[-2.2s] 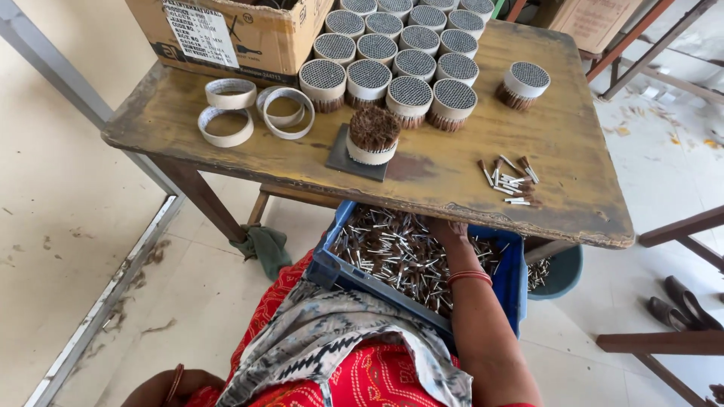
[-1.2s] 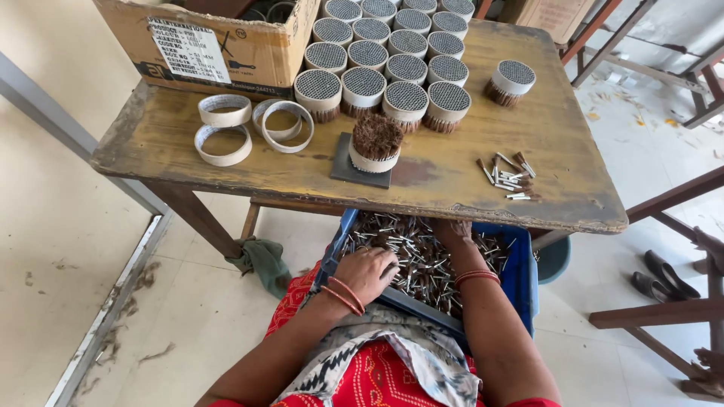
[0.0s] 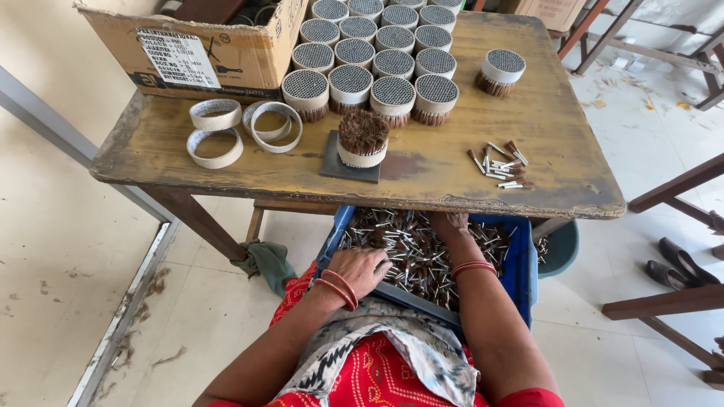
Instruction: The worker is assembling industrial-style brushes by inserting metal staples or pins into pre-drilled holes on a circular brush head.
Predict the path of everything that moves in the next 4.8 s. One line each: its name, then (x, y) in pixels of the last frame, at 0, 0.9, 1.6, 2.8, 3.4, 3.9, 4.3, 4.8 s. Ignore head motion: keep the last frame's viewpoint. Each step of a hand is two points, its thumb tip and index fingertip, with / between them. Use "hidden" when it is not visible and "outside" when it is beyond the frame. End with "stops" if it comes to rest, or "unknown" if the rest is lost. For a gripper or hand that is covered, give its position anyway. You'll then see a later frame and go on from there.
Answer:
round bundle of brown brushes in a ring: (362, 138) (362, 138) (362, 138) (362, 159) (366, 153) (373, 150) (363, 157) (368, 153)
left hand: (390, 264)/(382, 261) (390, 263)/(381, 262) (332, 172)/(333, 147) (375, 181)/(360, 123) (380, 183)/(356, 125) (382, 176)/(369, 117) (374, 183)/(342, 125) (374, 167)/(353, 115)

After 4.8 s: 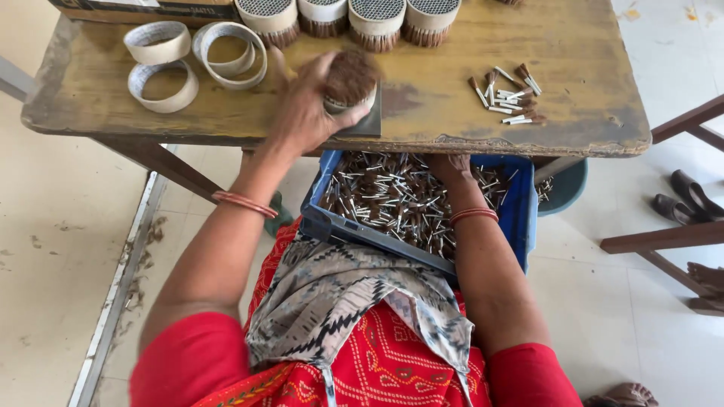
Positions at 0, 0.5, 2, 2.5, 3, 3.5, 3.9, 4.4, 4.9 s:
round bundle of brown brushes in a ring: (350, 81) (342, 81) (323, 46) (344, 79) (301, 35) (340, 79) (353, 63) (341, 85) (342, 79)
left hand: (357, 100)/(329, 31) (361, 116)/(318, 46) (343, 83)/(322, 27) (366, 107)/(325, 46) (357, 83)/(326, 21) (363, 103)/(323, 46) (370, 107)/(338, 29) (364, 113)/(320, 42) (362, 101)/(321, 46)

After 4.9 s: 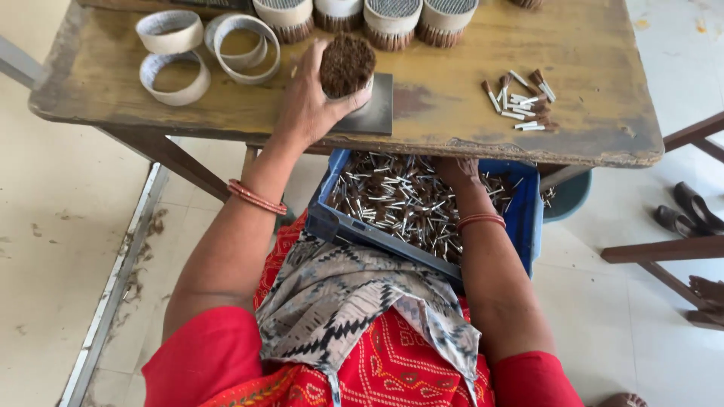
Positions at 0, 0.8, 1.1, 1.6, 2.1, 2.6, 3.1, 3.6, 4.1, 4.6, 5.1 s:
round bundle of brown brushes in a ring: (347, 70) (341, 62) (355, 79) (351, 87) (355, 65) (358, 47) (355, 76) (347, 63) (343, 48) (356, 72) (349, 73)
left hand: (367, 94)/(328, 35) (367, 97)/(325, 36) (377, 113)/(351, 45) (373, 120)/(325, 40) (375, 98)/(336, 39) (378, 99)/(356, 26) (373, 119)/(342, 45) (369, 101)/(327, 36) (362, 77)/(336, 17) (379, 110)/(353, 37) (370, 106)/(326, 33)

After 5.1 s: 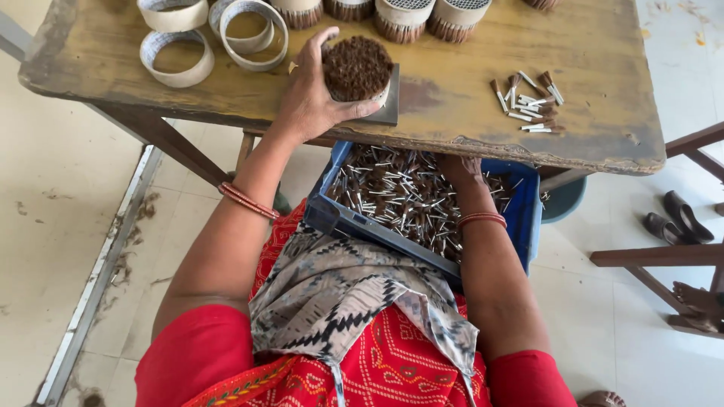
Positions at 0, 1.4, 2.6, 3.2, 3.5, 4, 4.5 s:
round bundle of brown brushes in a ring: (358, 72) (356, 101) (395, 164) (399, 166) (385, 151) (380, 144) (370, 139)
left hand: (377, 108)/(336, 29) (309, 76)/(367, 82) (349, 167)/(387, 118) (361, 176)/(387, 121) (394, 187)/(374, 106) (387, 166)/(356, 86) (392, 173)/(356, 94)

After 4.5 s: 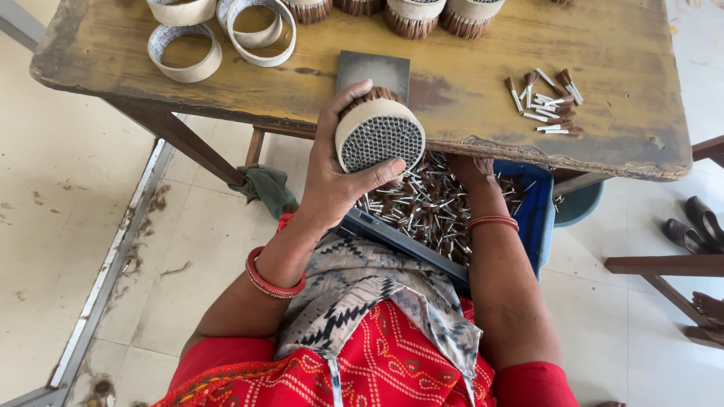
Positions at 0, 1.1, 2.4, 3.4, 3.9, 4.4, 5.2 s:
round bundle of brown brushes in a ring: (379, 133) (385, 142) outside outside outside hidden hidden
empty cream cardboard ring: (261, 29) (261, 29) (261, 29) (423, 58) (501, 94) stops
left hand: (401, 168)/(366, 87) (407, 186)/(371, 86) (558, 18)/outside (434, 98)/(412, 8) (513, 220)/(512, 221) (438, 151)/(437, 149) (462, 165)/(443, 138)
right hand: (445, 140)/(449, 131) (442, 140)/(446, 133) (465, 152)/(468, 146) (450, 141)/(453, 131) (451, 138)/(465, 110) (453, 162)/(454, 140) (438, 204)/(464, 169)

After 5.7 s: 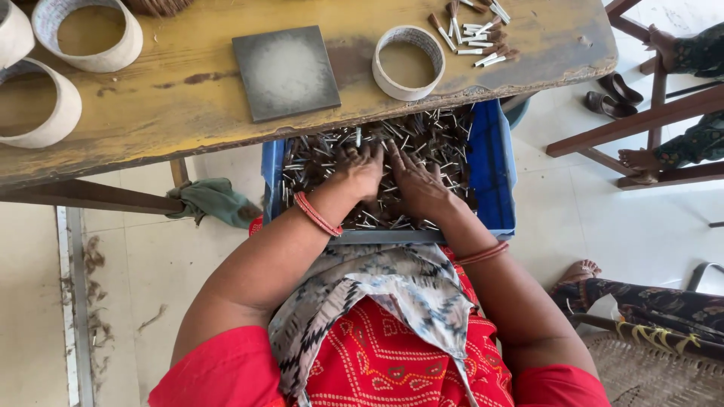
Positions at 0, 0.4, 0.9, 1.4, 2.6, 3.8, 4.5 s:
handful of small metal-ferrule brush tips: hidden (391, 153) (386, 145) (406, 155) (402, 144) (387, 163) (388, 160)
left hand: (375, 207)/(379, 143) (391, 169)/(378, 152) (397, 157)/(397, 158) (404, 151)/(407, 160) (403, 169)/(406, 148) (401, 132)/(403, 142) (397, 139)/(396, 142)
right hand: (386, 209)/(389, 135) (393, 174)/(402, 150) (391, 178)/(407, 142) (420, 149)/(421, 139) (408, 150)/(416, 128) (400, 157)/(401, 145) (410, 148)/(409, 138)

